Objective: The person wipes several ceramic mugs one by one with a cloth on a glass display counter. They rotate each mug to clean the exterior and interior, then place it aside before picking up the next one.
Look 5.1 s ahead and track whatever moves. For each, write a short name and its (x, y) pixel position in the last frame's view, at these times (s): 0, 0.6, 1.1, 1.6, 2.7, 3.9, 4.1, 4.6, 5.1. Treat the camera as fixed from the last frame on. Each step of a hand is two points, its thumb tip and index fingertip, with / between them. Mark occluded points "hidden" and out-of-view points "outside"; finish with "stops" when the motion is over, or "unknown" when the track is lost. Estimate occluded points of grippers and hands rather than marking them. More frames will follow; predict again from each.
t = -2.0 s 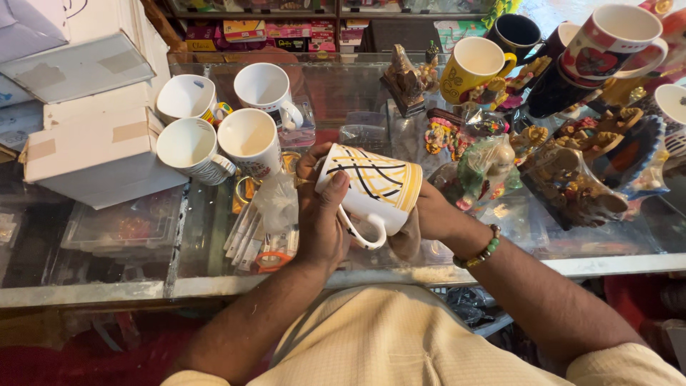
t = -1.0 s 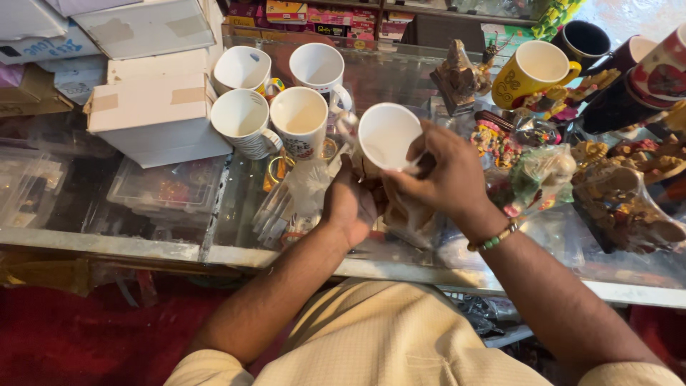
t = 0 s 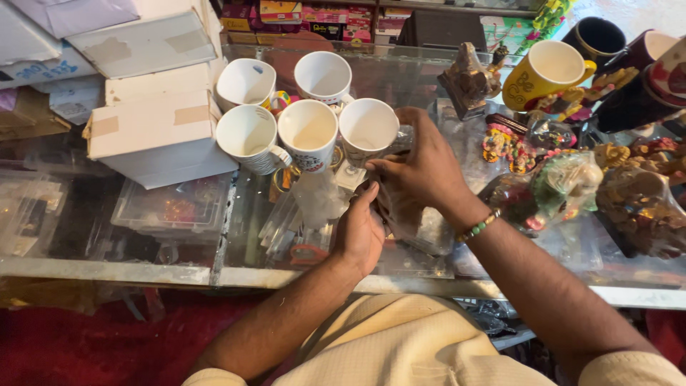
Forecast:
yellow mug with red smiley: (546, 76) (546, 76) (535, 73) (552, 32) (437, 204) (450, 228) (458, 202) (478, 233) (455, 216)
brown wiping cloth: (401, 210) (413, 233) (388, 241) (397, 211) (526, 214) hidden hidden hidden hidden
left hand: (372, 186)/(385, 174) (506, 128)/(517, 85) (520, 97)/(516, 73) (534, 74)/(519, 37) (437, 233)/(413, 170) (421, 242)/(419, 156) (413, 220)/(414, 135) (440, 260)/(439, 156) (433, 232)/(423, 149)
right hand: (372, 163)/(404, 116) (417, 194)/(428, 175) (397, 203)/(412, 179) (435, 181)/(418, 174) (500, 260)/(478, 222) (419, 247)/(401, 205) (424, 233)/(417, 182) (422, 242)/(408, 205) (417, 227)/(404, 198)

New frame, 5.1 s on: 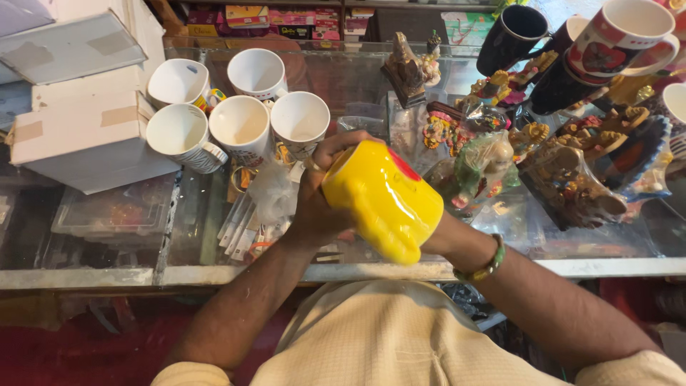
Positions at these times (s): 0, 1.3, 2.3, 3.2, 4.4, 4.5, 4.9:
yellow mug with red smiley: (383, 199) (382, 175) (339, 148) (362, 165) (346, 153) (347, 154) (367, 175)
brown wiping cloth: hidden (411, 193) (400, 113) (362, 122) (355, 194) (375, 172) (392, 176)
left hand: (367, 217)/(360, 138) (339, 183)/(359, 177) (321, 152)/(345, 167) (309, 155)/(329, 170) (311, 178)/(328, 197) (304, 175)/(323, 196) (311, 146)/(327, 152)
right hand: (366, 216)/(350, 188) (390, 207)/(405, 175) (370, 183)/(373, 138) (401, 124)/(384, 88) (356, 197)/(366, 152) (376, 174)/(383, 131) (416, 141)/(384, 124)

